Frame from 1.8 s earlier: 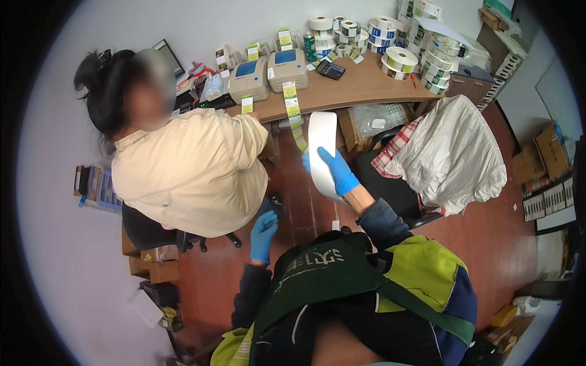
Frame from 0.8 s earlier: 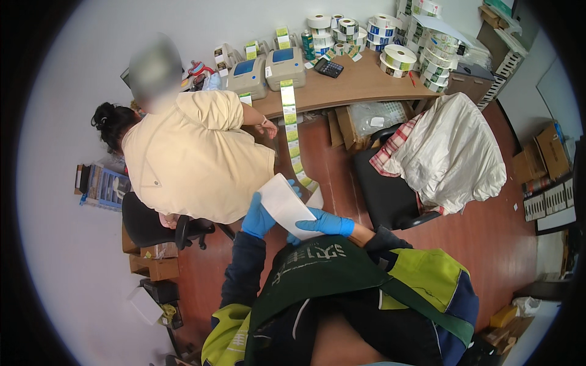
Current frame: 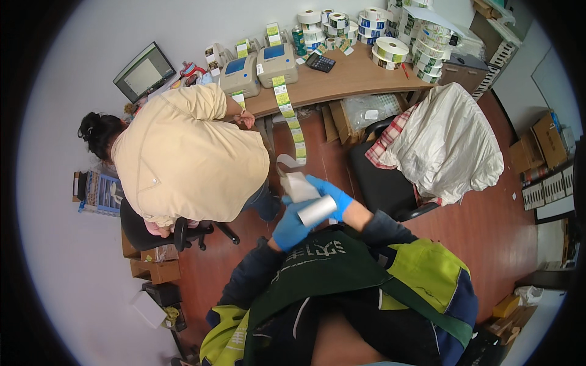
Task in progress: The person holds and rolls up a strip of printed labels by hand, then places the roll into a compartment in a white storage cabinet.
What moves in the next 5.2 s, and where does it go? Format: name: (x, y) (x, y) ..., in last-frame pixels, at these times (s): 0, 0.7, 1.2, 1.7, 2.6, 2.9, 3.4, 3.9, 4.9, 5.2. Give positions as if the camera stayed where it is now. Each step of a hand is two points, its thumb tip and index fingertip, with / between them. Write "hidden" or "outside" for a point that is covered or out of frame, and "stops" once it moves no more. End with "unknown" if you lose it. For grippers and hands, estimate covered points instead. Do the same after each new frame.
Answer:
strip of printed labels: (311, 206) (292, 231) (307, 169) (285, 197) (265, 190) (311, 219) (280, 210) (278, 157) (268, 198) (263, 191)
left hand: (320, 216)/(324, 203) (300, 256)/(310, 249) (263, 230)/(258, 214) (271, 182)/(267, 166) (279, 192)/(284, 183) (324, 230)/(335, 214) (276, 234)/(283, 217) (258, 194)/(250, 176) (272, 213)/(286, 184) (266, 192)/(273, 181)
right hand: (309, 176)/(292, 184) (289, 161)/(276, 163) (305, 131)/(291, 131) (280, 203)/(271, 207) (311, 195)/(302, 193) (298, 171)/(288, 171) (286, 135)/(275, 135) (278, 168)/(267, 169) (287, 224)/(273, 218) (289, 209)/(282, 192)

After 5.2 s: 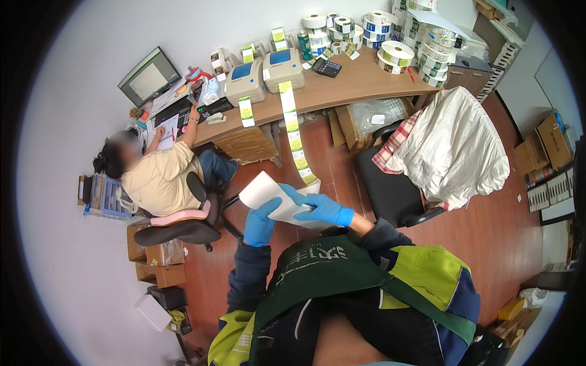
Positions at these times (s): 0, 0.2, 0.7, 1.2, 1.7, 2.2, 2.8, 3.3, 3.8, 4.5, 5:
strip of printed labels: (273, 199) (263, 206) (235, 232) (241, 185) (256, 172) (277, 139) (417, 234) (488, 305) (529, 264) (564, 228) (569, 198)
left hand: (277, 201)/(283, 190) (264, 208)/(274, 198) (236, 230)/(245, 223) (245, 184)/(252, 180) (260, 156)/(266, 154) (284, 143)/(293, 142) (411, 255)/(422, 258) (493, 323)/(491, 326) (540, 275)/(536, 281) (565, 223)/(570, 221) (571, 201)/(568, 206)
right hand: (299, 216)/(292, 200) (312, 195)/(305, 187) (304, 145)/(302, 150) (297, 95)/(300, 94) (279, 79)/(282, 83) (317, 133)/(322, 125) (431, 212)/(421, 201) (505, 275)/(503, 266) (536, 260)/(537, 249) (559, 228)/(557, 228) (568, 197)/(565, 194)

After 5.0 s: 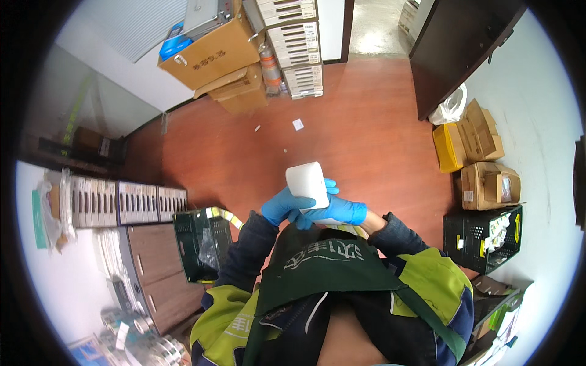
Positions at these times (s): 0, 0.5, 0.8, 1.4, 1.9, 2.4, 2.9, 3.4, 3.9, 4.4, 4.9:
strip of printed labels: (308, 186) (330, 79) (334, 75) (331, 98) (331, 97) (328, 97) (328, 96) (329, 96) (323, 81) (318, 77) (319, 75)
white cabinet drawer: (300, 64) (300, 64) (300, 64) (300, 64) (300, 65) (301, 79) stops
left hand: (318, 199)/(331, 183) (334, 83)/(340, 78) (335, 70)/(345, 75) (312, 76)/(313, 72) (304, 65)/(302, 63) (306, 84)/(305, 80) (293, 76)/(294, 68) (292, 77)/(296, 70) (293, 76)/(297, 69) (295, 71)/(299, 66) (292, 75)/(294, 72)
right hand: (303, 215)/(292, 209) (345, 77)/(320, 83) (336, 62)/(324, 65) (331, 84)/(324, 88) (331, 85)/(326, 83) (329, 83)/(325, 81) (328, 83)/(324, 81) (329, 83)/(326, 80) (319, 74)/(317, 68) (315, 64)/(311, 61) (316, 61)/(311, 57)

